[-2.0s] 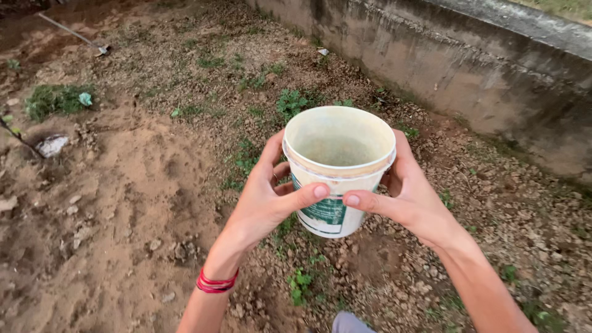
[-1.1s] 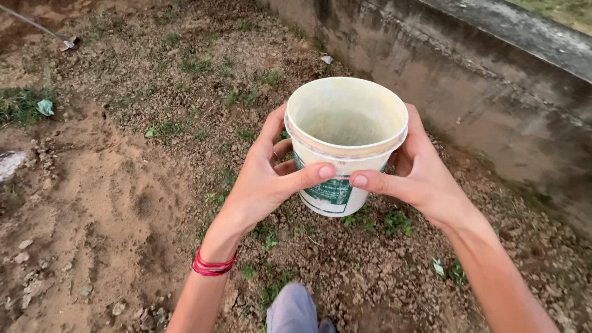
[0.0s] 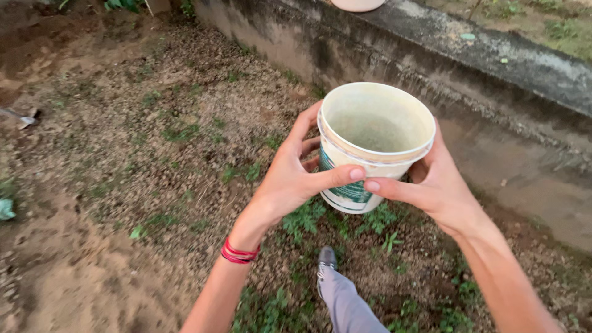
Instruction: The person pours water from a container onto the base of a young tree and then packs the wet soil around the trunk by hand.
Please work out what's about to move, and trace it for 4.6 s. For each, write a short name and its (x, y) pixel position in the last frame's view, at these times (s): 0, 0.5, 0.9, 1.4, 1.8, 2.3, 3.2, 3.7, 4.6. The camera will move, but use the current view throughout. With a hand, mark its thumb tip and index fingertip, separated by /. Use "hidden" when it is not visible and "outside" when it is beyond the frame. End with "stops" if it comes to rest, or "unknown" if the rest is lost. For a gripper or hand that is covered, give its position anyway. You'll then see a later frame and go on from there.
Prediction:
small white plastic bucket with green label: (372, 146) (341, 3) outside outside outside outside outside outside outside
left hand: (356, 175)/(327, 102) (331, 14)/outside outside outside outside outside outside outside outside
right hand: (370, 186)/(397, 106) (335, 32)/outside outside outside outside outside outside outside outside

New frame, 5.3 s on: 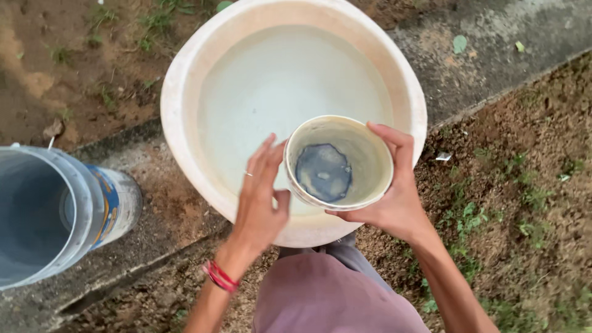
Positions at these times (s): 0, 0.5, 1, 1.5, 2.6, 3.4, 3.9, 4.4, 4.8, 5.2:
small white plastic bucket with green label: (337, 164) (392, 178) (389, 185) (370, 183) outside outside outside outside outside outside
left hand: (277, 191)/(286, 138) (396, 225)/(351, 138) (389, 221)/(358, 154) (372, 217)/(342, 160) outside outside outside outside outside outside
right hand: (331, 214)/(373, 125) (384, 227)/(434, 140) (390, 238)/(432, 154) (376, 234)/(416, 158) outside outside outside outside outside outside

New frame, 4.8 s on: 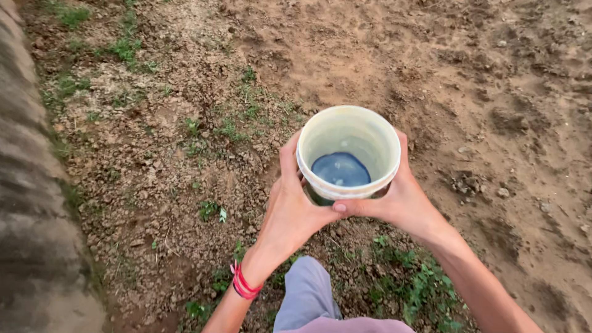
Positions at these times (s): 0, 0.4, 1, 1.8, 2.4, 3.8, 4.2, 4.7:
small white plastic bucket with green label: (347, 156) (327, 41) outside outside outside outside outside outside
left hand: (350, 203)/(300, 128) (323, 76)/(292, 17) outside outside outside outside outside outside
right hand: (338, 208)/(371, 124) (314, 79)/(347, 23) outside outside outside outside outside outside

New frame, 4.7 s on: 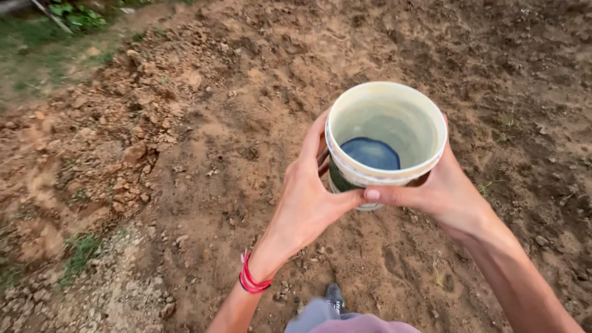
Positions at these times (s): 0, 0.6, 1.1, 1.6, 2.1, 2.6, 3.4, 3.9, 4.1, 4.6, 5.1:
small white plastic bucket with green label: (383, 143) (342, 12) outside outside outside outside outside outside outside outside outside
left hand: (379, 195)/(333, 107) (335, 40)/outside outside outside outside outside outside outside outside outside outside
right hand: (368, 197)/(399, 106) (328, 44)/(345, 2) outside outside outside outside outside outside outside outside outside

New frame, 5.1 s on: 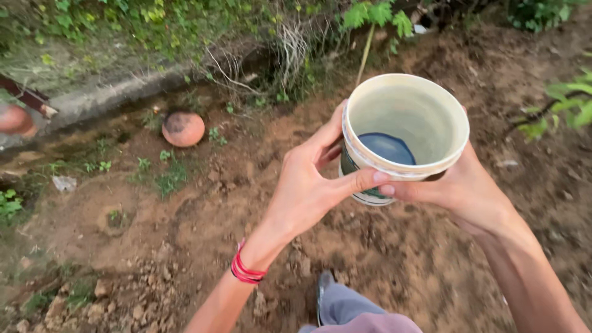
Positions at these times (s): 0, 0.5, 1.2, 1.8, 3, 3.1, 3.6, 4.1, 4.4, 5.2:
small white plastic bucket with green label: (401, 138) (349, 12) outside outside (282, 47) (282, 54) (282, 69) (274, 70) (272, 64) (262, 18)
left hand: (381, 179)/(354, 99) (330, 30)/outside outside outside (273, 56)/(271, 47) (272, 63)/(271, 58) (271, 75)/(274, 69) (264, 72)/(265, 72) (261, 66)/(264, 69) (249, 6)/(249, 17)
right hand: (385, 189)/(394, 112) (339, 54)/(348, 6) outside outside (281, 53)/(288, 43) (280, 56)/(289, 52) (278, 60)/(289, 66) (270, 55)/(275, 69) (270, 46)/(275, 67) (261, 12)/(268, 16)

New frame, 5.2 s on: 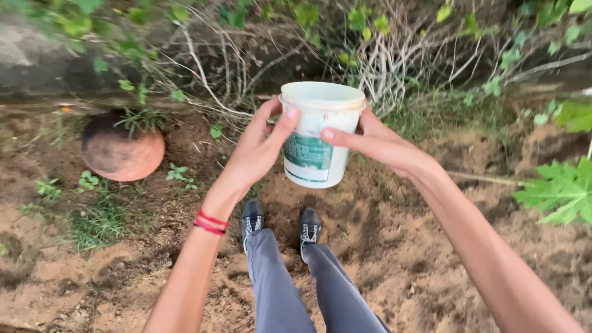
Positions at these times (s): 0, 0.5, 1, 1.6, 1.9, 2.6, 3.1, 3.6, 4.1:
small white plastic bucket with green label: (320, 134) (215, 153) outside hidden hidden hidden hidden hidden hidden
left hand: (293, 112)/(288, 98) (160, 216)/(131, 116) unknown
right hand: (324, 139)/(345, 95) (240, 215)/(239, 61) outside unknown

